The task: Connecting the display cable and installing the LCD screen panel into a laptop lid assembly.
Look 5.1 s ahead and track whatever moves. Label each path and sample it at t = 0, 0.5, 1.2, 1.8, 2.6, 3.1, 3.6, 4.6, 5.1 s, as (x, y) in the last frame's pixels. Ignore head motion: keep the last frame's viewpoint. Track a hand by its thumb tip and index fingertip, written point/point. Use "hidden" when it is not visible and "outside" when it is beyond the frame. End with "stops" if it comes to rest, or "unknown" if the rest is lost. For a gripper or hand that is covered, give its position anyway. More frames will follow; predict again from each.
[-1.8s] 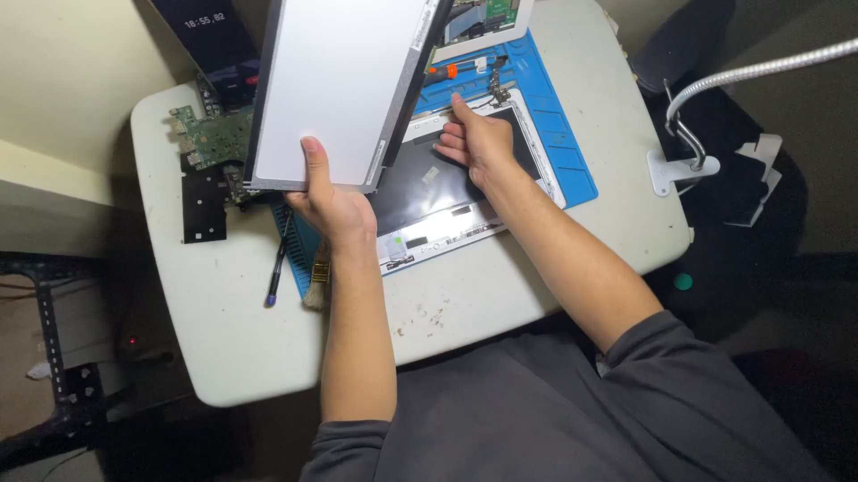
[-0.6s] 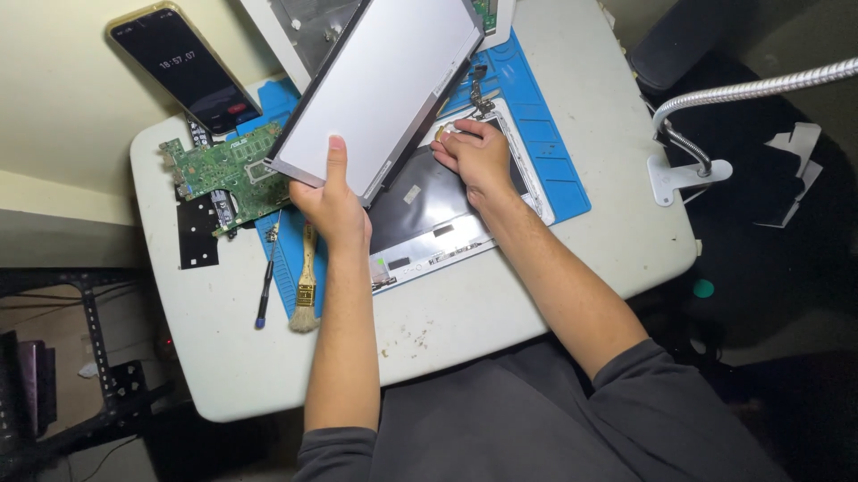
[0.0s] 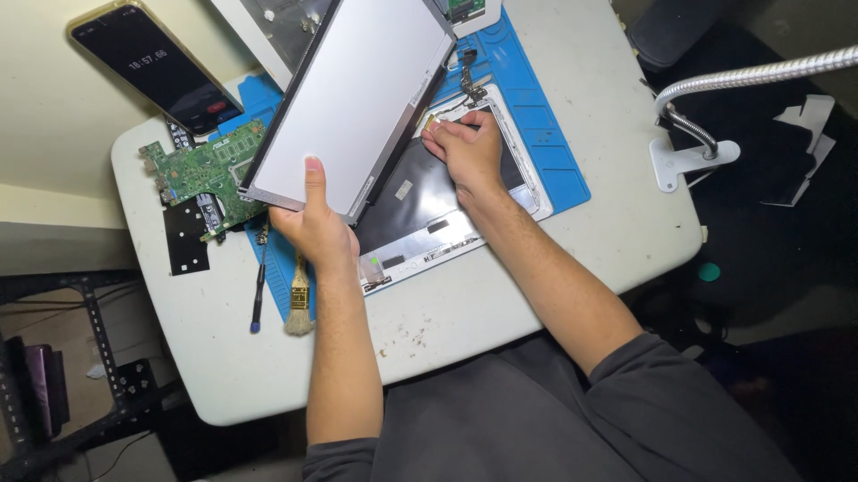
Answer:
LCD screen panel: (353, 96) (357, 102) (358, 106) (360, 108) (361, 114) (355, 113) (358, 114) (355, 120) (353, 121)

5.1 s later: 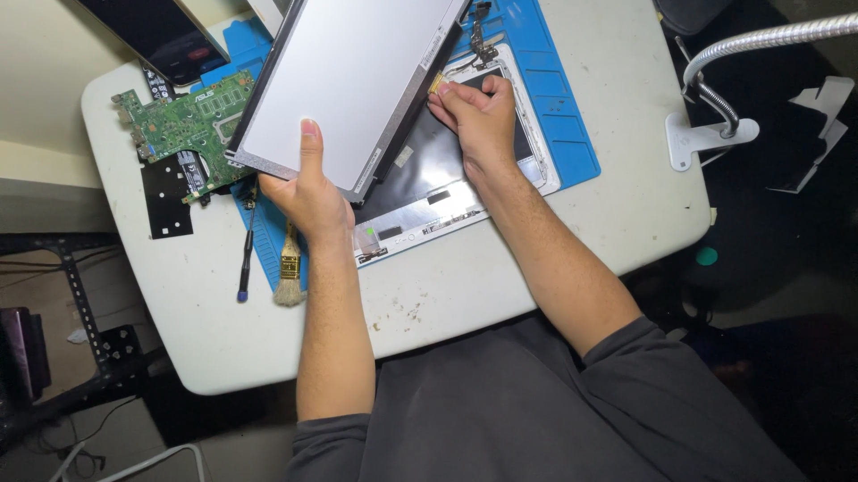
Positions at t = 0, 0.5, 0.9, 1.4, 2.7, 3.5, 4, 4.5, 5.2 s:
LCD screen panel: (353, 74) (355, 74) (356, 76) (360, 75) (355, 67) (372, 64) (445, 119) (429, 162) (426, 173)
left hand: (307, 125)/(275, 113) (310, 125)/(276, 113) (311, 126)/(280, 112) (317, 124)/(286, 110) (313, 122)/(285, 112) (330, 123)/(301, 114) (366, 157)/(367, 156) (336, 194)/(302, 147) (337, 235)/(312, 207)
right hand: (445, 90)/(482, 89) (447, 89)/(482, 91) (446, 88)/(482, 88) (447, 84)/(475, 88) (448, 81)/(442, 71) (442, 81)/(434, 86) (633, 15)/(516, 57) (552, 134)/(524, 97) (541, 164)/(543, 127)

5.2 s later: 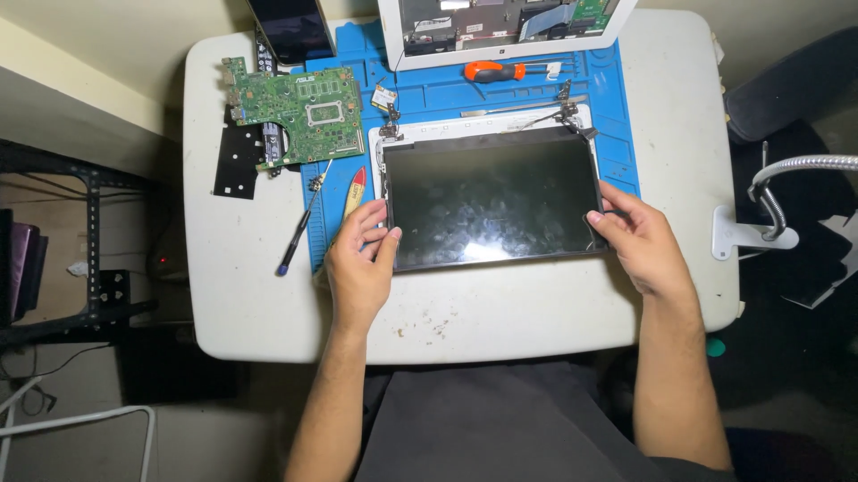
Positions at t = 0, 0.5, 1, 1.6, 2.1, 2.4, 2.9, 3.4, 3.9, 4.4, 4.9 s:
left hand: (395, 233)/(379, 202) (398, 235)/(387, 207) (402, 234)/(387, 214) (407, 237)/(391, 226) (402, 228)/(384, 222) (401, 226)/(392, 222) (403, 227)/(399, 215) (417, 222)/(404, 202) (502, 171)/(504, 149) (514, 149)/(510, 125) (514, 151)/(506, 127)
right hand: (595, 217)/(603, 185) (589, 220)/(602, 188) (585, 219)/(600, 188) (584, 217)/(599, 192) (581, 209)/(596, 186) (582, 205)/(595, 184) (560, 208)/(565, 180) (540, 214)/(552, 183) (546, 162)/(570, 127) (589, 129)/(585, 128) (536, 119)/(543, 120)

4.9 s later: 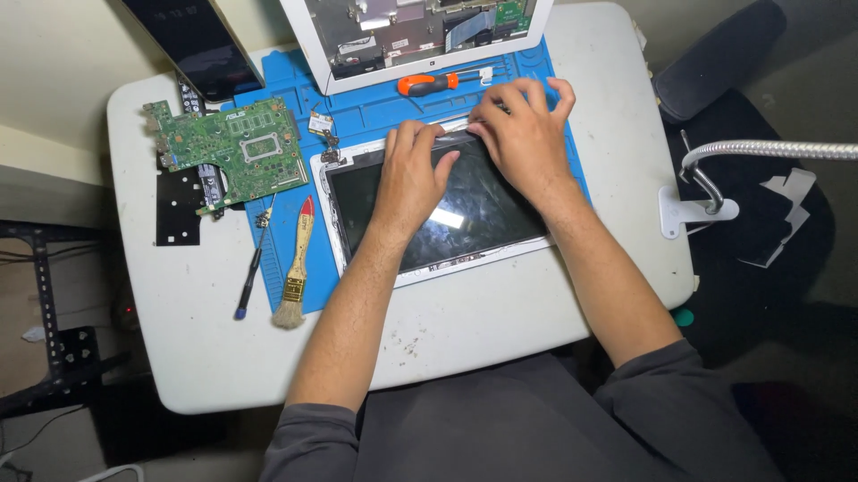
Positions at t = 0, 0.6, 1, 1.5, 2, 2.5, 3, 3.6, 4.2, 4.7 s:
left hand: (456, 155)/(444, 133) (455, 154)/(451, 126) (455, 153)/(451, 125) (453, 150)/(455, 127) (455, 148)/(458, 131) (465, 230)/(452, 171) (396, 275)/(398, 260) (384, 272)/(415, 247) (389, 274)/(412, 244) (388, 259)/(421, 247)
right hand: (472, 121)/(478, 122) (477, 120)/(473, 128) (475, 121)/(471, 132) (477, 129)/(467, 132) (477, 132)/(479, 130) (478, 134)/(479, 119) (472, 193)/(471, 172) (459, 231)/(443, 187) (457, 226)/(445, 180) (455, 218)/(448, 182)

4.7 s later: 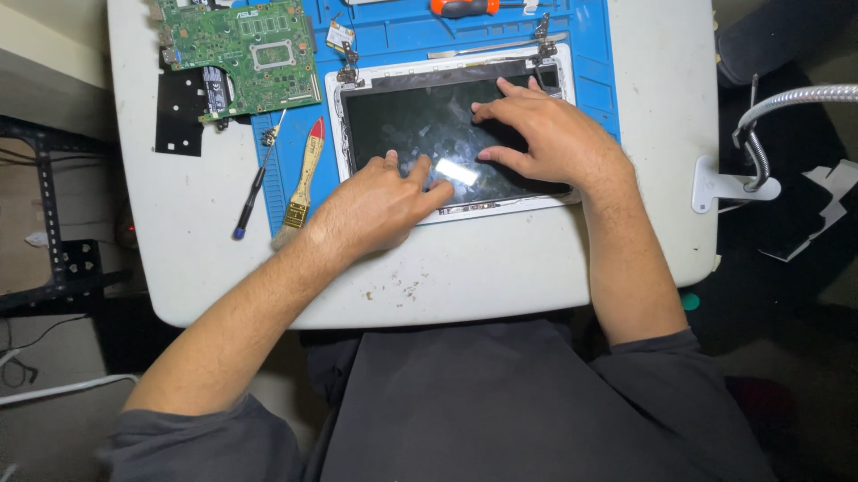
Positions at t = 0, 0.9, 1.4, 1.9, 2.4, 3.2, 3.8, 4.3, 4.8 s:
left hand: (400, 194)/(437, 186) (432, 190)/(455, 194) (440, 192)/(477, 158) (450, 206)/(491, 175) (438, 188)/(484, 171) (433, 177)/(483, 157) (438, 181)/(485, 156) (444, 187)/(486, 165) (444, 181)/(486, 156)
right hand: (479, 157)/(476, 117) (481, 153)/(480, 117) (486, 148)/(485, 114) (512, 120)/(519, 82) (510, 104)/(523, 65) (552, 78)/(525, 63) (532, 84)/(522, 68) (546, 84)/(536, 63) (548, 32)/(548, 25)

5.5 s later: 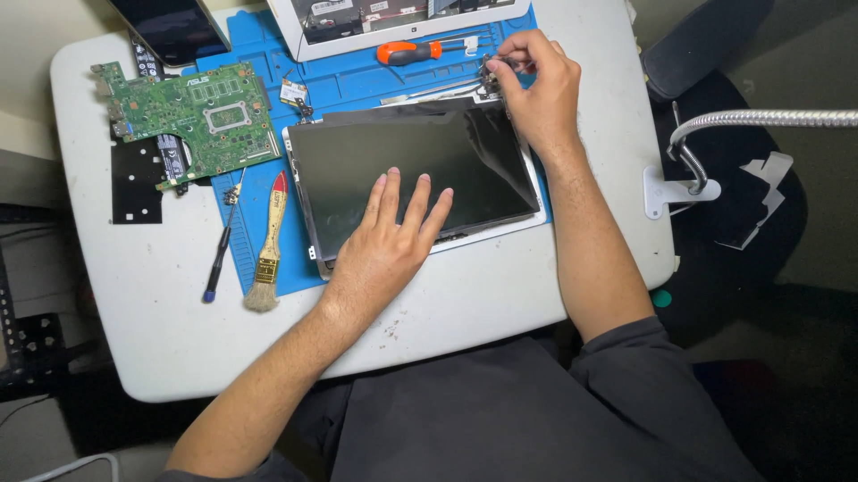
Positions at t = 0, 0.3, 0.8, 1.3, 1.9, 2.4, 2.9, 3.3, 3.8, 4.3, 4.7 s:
black display cable: (469, 90) (469, 88) (468, 91) (466, 95) (460, 97) (457, 101) (457, 100) (457, 99) (456, 89) (455, 97) (454, 101)
right hand: (492, 62)/(500, 55) (492, 64)/(502, 57) (488, 77)/(498, 60) (501, 107)/(485, 92) (500, 108)/(480, 95) (493, 123)/(470, 96) (495, 121)/(472, 94) (494, 123)/(470, 95) (481, 91)/(471, 84) (470, 96)/(474, 93) (472, 100)/(475, 95)

